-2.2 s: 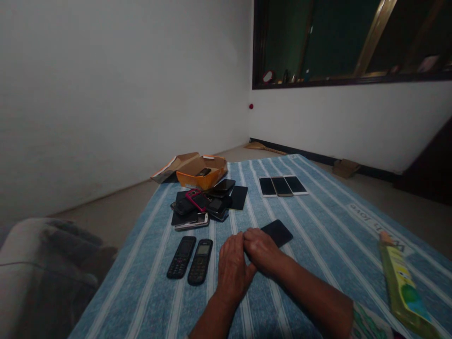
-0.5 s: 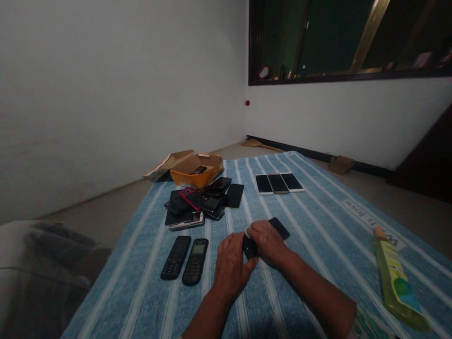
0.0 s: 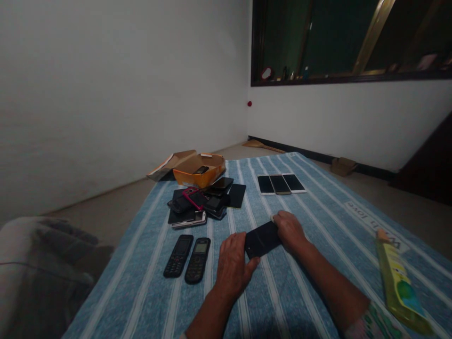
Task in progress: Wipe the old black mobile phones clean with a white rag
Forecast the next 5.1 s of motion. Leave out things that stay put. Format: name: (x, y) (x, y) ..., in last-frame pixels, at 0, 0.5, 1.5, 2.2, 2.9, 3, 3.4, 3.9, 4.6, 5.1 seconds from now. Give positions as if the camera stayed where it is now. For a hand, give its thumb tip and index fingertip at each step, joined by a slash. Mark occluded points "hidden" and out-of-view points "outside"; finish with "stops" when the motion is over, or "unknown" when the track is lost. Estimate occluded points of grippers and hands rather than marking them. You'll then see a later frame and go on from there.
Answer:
white rag: (274, 221) (278, 226) (283, 229) (256, 228) (251, 251) (248, 254) (255, 246) (255, 239) (269, 221) (262, 227)
right hand: (276, 222)/(273, 225) (283, 232)/(277, 227) (288, 238)/(282, 231) (259, 238)/(253, 233) (260, 260)/(245, 251) (260, 266)/(243, 255) (263, 252)/(253, 243) (264, 249)/(253, 239) (273, 226)/(265, 224) (266, 233)/(258, 228)

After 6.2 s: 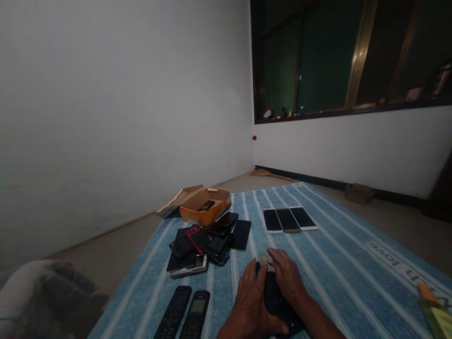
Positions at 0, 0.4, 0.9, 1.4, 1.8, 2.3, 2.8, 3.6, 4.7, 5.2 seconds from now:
white rag: (266, 260) (264, 264) (265, 261) (268, 261) (272, 269) (268, 262) (271, 263) (275, 252) (283, 273) (298, 297)
left hand: (280, 338)/(265, 264) (280, 321)/(266, 267) (281, 324)/(265, 267) (283, 326)/(267, 268) (284, 331)/(267, 267) (285, 332)/(267, 265) (286, 333)/(266, 265) (289, 328)/(266, 266) stops
right hand: (276, 262)/(264, 253) (272, 270)/(264, 267) (271, 262)/(265, 259) (273, 262)/(268, 261) (278, 268)/(272, 266) (272, 261)/(271, 262) (274, 260)/(273, 264) (280, 252)/(279, 250) (284, 266)/(282, 271) (298, 289)/(297, 292)

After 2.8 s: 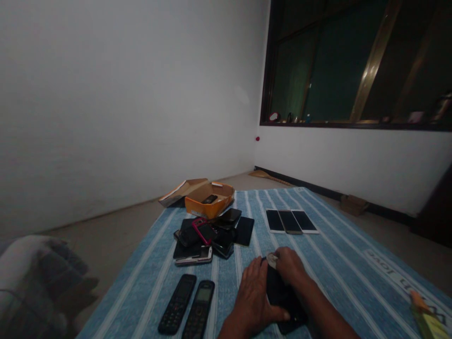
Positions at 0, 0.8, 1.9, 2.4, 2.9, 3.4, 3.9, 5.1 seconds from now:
white rag: (273, 260) (276, 251) (284, 270) (299, 294) (315, 326) (321, 336) (296, 296) (287, 266)
left hand: (285, 326)/(268, 262) (290, 322)/(268, 263) (291, 320)/(269, 265) (291, 319)/(268, 265) (292, 318)/(268, 265) (292, 319)/(268, 265) (290, 314)/(268, 266) (292, 336)/(271, 265)
right hand: (276, 258)/(274, 261) (282, 250)/(280, 249) (285, 265)/(283, 269) (298, 287)/(298, 289) (312, 312)/(312, 318) (317, 321)/(317, 329) (310, 314)/(294, 307) (280, 258)/(283, 262)

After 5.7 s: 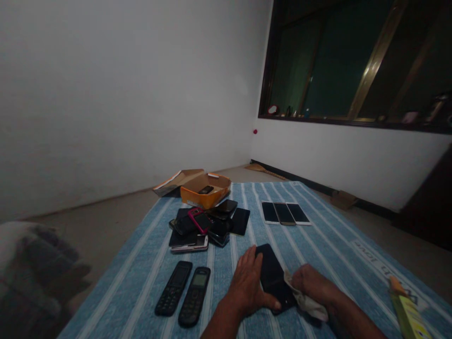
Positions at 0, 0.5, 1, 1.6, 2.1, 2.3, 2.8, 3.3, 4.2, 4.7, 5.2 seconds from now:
black smartphone: (273, 275) (271, 275) (269, 272) (267, 278) (271, 267) (271, 266) (273, 267) (272, 265) (273, 268) (270, 259) (267, 252)
white rag: (305, 299) (295, 295) (277, 281) (262, 249) (264, 277) (265, 280) (265, 282) (259, 273) (264, 290) (259, 263) (255, 252)
left hand: (282, 312)/(262, 255) (281, 312)/(262, 255) (272, 290)/(261, 256) (272, 298)/(262, 251) (271, 299)/(262, 257) (266, 297)/(262, 258) (258, 277)/(261, 257) (259, 282)/(261, 257) (258, 272)/(260, 254) (255, 256)/(254, 244) (254, 253)/(252, 242)
right hand: (292, 286)/(300, 291) (298, 295)/(294, 300) (282, 305)/(277, 284) (266, 257)/(258, 250) (272, 303)/(263, 282) (278, 308)/(264, 285) (276, 300)/(264, 277) (267, 286)/(253, 271) (266, 323)/(263, 287) (255, 295)/(255, 261) (254, 279)/(253, 254)

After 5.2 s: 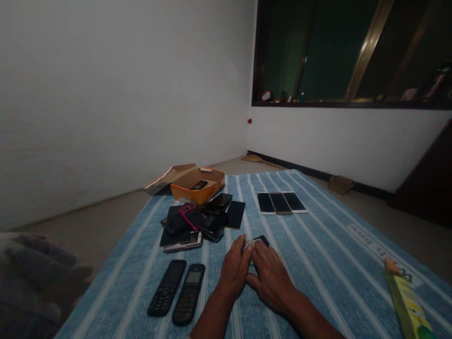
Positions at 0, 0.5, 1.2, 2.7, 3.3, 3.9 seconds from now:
black smartphone: (263, 245) (266, 247) (265, 276) (265, 266) (259, 259) (262, 258)
white rag: (251, 245) (252, 246) (253, 247) (273, 274) (276, 264) (273, 271)
left hand: (249, 247)/(247, 235) (248, 246)/(247, 235) (249, 247)/(247, 236) (252, 251)/(250, 242) (238, 247)/(238, 246) (255, 259)/(249, 240)
right hand: (251, 271)/(249, 247) (249, 275)/(242, 249) (254, 260)/(252, 244) (283, 301)/(272, 277) (290, 282)/(273, 262) (280, 297)/(271, 271)

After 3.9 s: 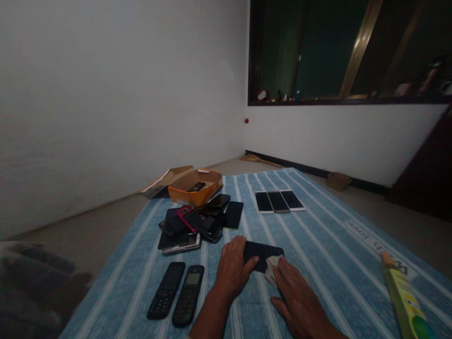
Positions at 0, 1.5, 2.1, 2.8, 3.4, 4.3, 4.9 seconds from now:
black smartphone: (261, 257) (265, 253) (263, 253) (274, 258) (274, 258) (275, 259) (267, 259)
white rag: (273, 269) (270, 260) (259, 263) (266, 249) (240, 241) (248, 246) (254, 249)
left hand: (254, 258)/(248, 240) (244, 247)/(246, 240) (243, 244)/(245, 237) (239, 240)/(239, 235) (238, 240)/(237, 234) (238, 240)/(238, 235) (250, 244)/(248, 237)
right hand: (279, 295)/(270, 270) (240, 288)/(243, 251) (243, 295)/(252, 259) (237, 262)/(235, 243) (237, 259)/(233, 247) (237, 255)/(235, 248) (254, 263)/(250, 250)

